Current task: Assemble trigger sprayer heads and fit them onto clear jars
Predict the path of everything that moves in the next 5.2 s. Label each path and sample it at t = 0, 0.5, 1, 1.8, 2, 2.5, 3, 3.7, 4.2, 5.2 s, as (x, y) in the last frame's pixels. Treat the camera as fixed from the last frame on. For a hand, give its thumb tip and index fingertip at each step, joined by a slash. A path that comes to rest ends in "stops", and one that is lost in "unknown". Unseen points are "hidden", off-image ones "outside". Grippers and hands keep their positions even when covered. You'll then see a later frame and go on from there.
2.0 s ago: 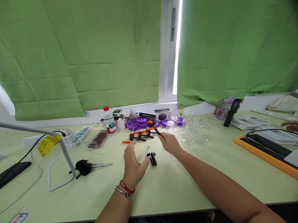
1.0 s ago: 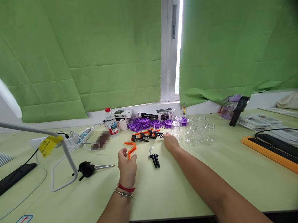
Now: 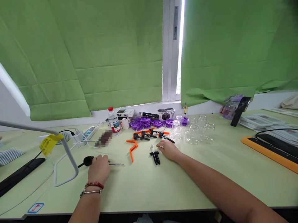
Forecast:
orange trigger lever: (132, 151) (132, 151) (132, 151) (147, 134) (150, 133) (147, 141) (142, 152) (135, 145) stops
black sprayer body with metal tube: (101, 163) (112, 165) (118, 149) (125, 147) (130, 148) (134, 151) (137, 156) (132, 152) stops
left hand: (104, 163)/(107, 163) (114, 166)/(114, 168) (126, 144)/(122, 148) (130, 146)/(128, 143) (135, 147)/(133, 143) (139, 154)/(138, 147) (142, 156)/(141, 146) (131, 143)/(135, 143) stops

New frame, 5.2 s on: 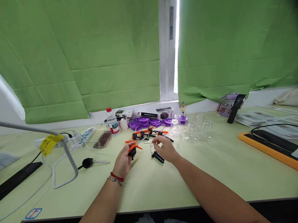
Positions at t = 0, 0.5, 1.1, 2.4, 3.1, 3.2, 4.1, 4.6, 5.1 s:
orange trigger lever: (135, 147) (144, 154) (146, 157) (138, 160) (136, 153) (137, 147) stops
black sprayer body with metal tube: (132, 152) (142, 159) (146, 162) (141, 164) (138, 157) (136, 153) (134, 153) (133, 155) (133, 155)
thin metal pin: (148, 143) (151, 149) (144, 153) hidden hidden hidden hidden hidden hidden
left hand: (129, 144)/(135, 143) (136, 147)/(148, 149) (143, 153)/(150, 152) (141, 149)/(147, 153) (136, 148)/(141, 145) (133, 145)/(137, 142) (131, 148)/(134, 145) (133, 148)/(135, 146) (139, 149)/(137, 146)
right hand: (155, 144)/(152, 144) (152, 144)/(153, 143) (148, 150)/(146, 150) (143, 159)/(136, 162) (142, 157)/(138, 150) (149, 145)/(146, 140) (156, 147)/(152, 148) (158, 157)/(163, 156) (162, 155)/(164, 155)

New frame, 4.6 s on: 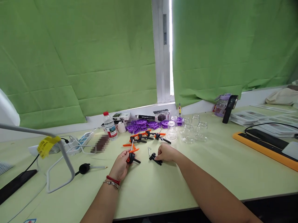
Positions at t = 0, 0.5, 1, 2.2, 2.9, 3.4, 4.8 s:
orange trigger lever: (133, 151) (134, 151) (131, 148) (133, 148) (134, 147) (137, 148) (138, 147)
black sprayer body with metal tube: (131, 158) (130, 159) (129, 156) (132, 157) (131, 156) (134, 156) (136, 147)
black sprayer nozzle piece: (157, 158) (156, 155) (150, 150) (141, 161) (143, 159) (143, 160) (144, 154)
left hand: (130, 151)/(133, 149) (136, 152)/(134, 150) (132, 149)/(132, 148) (133, 149)/(134, 147) (140, 158)/(135, 150) (143, 160)/(137, 149) (137, 145)/(135, 143)
right hand: (156, 160)/(160, 159) (160, 158)/(162, 157) (153, 153)/(154, 154) (142, 158)/(144, 166) (144, 157)/(145, 164) (145, 158)/(146, 165) (144, 163)/(145, 155)

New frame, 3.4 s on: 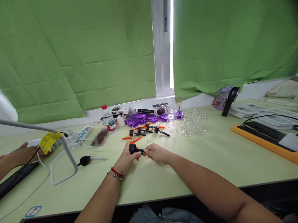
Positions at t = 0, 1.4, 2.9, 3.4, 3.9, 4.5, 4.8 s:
orange trigger lever: (136, 141) (137, 139) (138, 146) (142, 140) hidden hidden hidden
black sprayer body with metal tube: (133, 149) (135, 140) (140, 141) (143, 142) (144, 143) (143, 144) (138, 143)
black sprayer nozzle piece: (142, 152) (142, 146) (145, 145) (147, 148) (149, 155) (149, 157) (143, 153)
left hand: (142, 152)/(136, 141) (136, 138)/(133, 136) (144, 146)/(141, 135) (155, 158)/(145, 137) (156, 162)/(146, 138) (152, 162)/(146, 141) (150, 159)/(139, 140)
right hand: (144, 150)/(145, 156) (143, 155)/(144, 147) (143, 144)/(147, 148) (142, 147)/(145, 150) (140, 150)/(144, 152) (139, 152)/(140, 155) (146, 140)/(147, 143)

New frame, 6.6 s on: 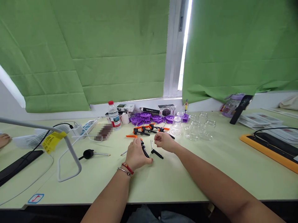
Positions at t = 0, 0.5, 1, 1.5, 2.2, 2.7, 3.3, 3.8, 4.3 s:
black sprayer body with metal tube: (142, 144) (146, 149) stops
black sprayer nozzle piece: (146, 153) (148, 158) (148, 160) (148, 160) (147, 159) stops
small metal pin: (155, 142) (148, 152) (148, 153) (148, 154) (148, 154) hidden hidden hidden hidden
left hand: (152, 160)/(143, 144) (153, 167)/(148, 147) (153, 169)/(149, 149) (154, 170)/(149, 149) (153, 168)/(147, 149) stops
right hand: (156, 142)/(154, 142) (152, 155)/(148, 157) (150, 156)/(148, 159) (150, 157)/(151, 160) (151, 158)/(150, 157) stops

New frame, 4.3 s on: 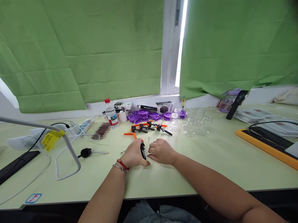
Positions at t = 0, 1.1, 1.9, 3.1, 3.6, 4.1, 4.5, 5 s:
orange trigger lever: hidden (135, 140) (124, 124) (128, 127) stops
orange trigger lever: (130, 134) (130, 134) (130, 134) (137, 134) (150, 142) (159, 134) (161, 134) (161, 132)
black sprayer body with metal tube: (142, 146) (137, 136) (117, 125) (123, 130) stops
black sprayer body with metal tube: (86, 152) (86, 152) (86, 152) (86, 152) (86, 152) (107, 145) (123, 139) (139, 136)
black sprayer nozzle piece: (144, 155) (145, 144) (124, 130) hidden (132, 132) stops
left hand: (150, 164)/(145, 146) (149, 148)/(138, 129) (118, 125)/(117, 123) (136, 136)/(138, 139) (133, 148)/(135, 143) unknown
right hand: (148, 156)/(149, 154) (148, 148)/(150, 151) (153, 141)/(151, 138) (153, 142)/(150, 139) (151, 145)/(149, 148) (155, 137)/(154, 135) (157, 136)/(157, 135) (160, 137)/(157, 131)

